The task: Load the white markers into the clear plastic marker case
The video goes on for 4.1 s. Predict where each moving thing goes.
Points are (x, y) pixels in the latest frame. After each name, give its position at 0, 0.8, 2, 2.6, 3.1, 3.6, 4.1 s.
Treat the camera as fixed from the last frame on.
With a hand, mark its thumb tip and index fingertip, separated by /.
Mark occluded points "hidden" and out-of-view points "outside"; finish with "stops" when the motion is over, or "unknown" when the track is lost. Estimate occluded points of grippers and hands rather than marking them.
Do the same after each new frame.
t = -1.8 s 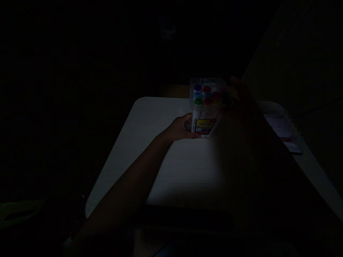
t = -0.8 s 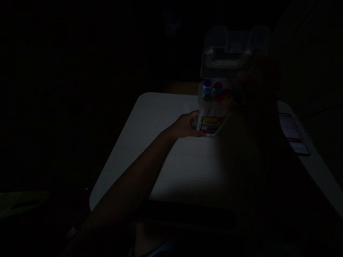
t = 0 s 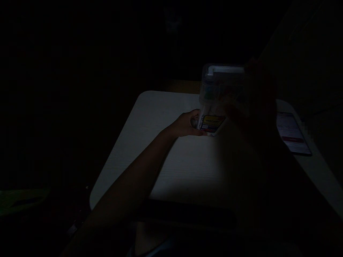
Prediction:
right hand: (225, 109)/(249, 61) (226, 105)/(235, 76) (220, 110)/(223, 78) (213, 116)/(225, 78) (216, 112)/(228, 77) (218, 113)/(228, 77) (218, 114)/(227, 77)

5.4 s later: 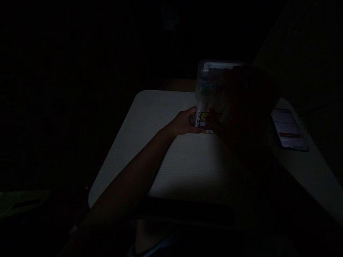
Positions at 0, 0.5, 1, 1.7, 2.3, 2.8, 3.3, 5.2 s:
right hand: (215, 108)/(222, 73) (215, 112)/(220, 72) (222, 96)/(221, 77) (215, 104)/(220, 70) (217, 103)/(216, 71) (221, 100)/(220, 76) (222, 95)/(219, 79) unknown

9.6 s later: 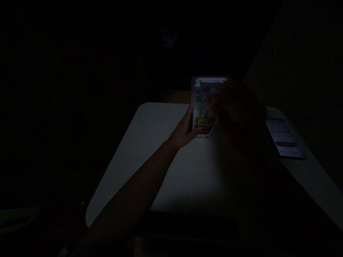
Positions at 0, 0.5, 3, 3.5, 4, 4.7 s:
clear plastic marker case: (207, 109) (207, 108) (218, 119) (214, 117) (213, 116) (211, 115)
left hand: (203, 130)/(198, 104) (203, 130)/(197, 105) (208, 146)/(206, 124) (208, 143)/(203, 123) stops
right hand: (215, 106)/(211, 106) (213, 115)/(208, 111) unknown

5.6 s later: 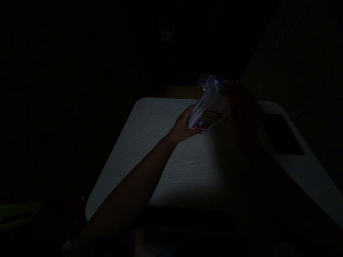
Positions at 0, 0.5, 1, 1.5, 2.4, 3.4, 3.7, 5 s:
clear plastic marker case: (210, 107) (209, 109) (203, 113) (202, 114) (200, 117) (199, 117) stops
left hand: (207, 132)/(200, 106) (202, 126)/(194, 104) (189, 110)/(185, 101) unknown
right hand: (234, 99)/(227, 81) (235, 107)/(228, 99) (227, 110)/(221, 107) (226, 110)/(221, 109) (227, 110)/(221, 115) (225, 112)/(219, 114) (225, 111)/(220, 113) (242, 109)/(233, 109)

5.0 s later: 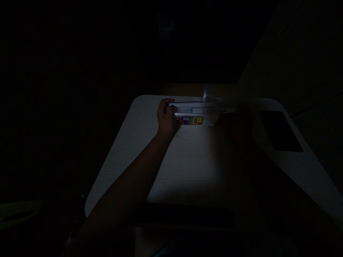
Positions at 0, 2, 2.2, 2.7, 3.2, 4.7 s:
white marker: (220, 111) (252, 120) (252, 120) (252, 120) (252, 120) hidden
white marker: hidden hidden hidden (203, 111) (207, 112) (231, 109)
right hand: (240, 105)/(231, 106) (218, 116)/(213, 110) (218, 115)/(212, 110) (223, 115)/(220, 108) (225, 113)/(221, 109) (238, 116)/(237, 114)

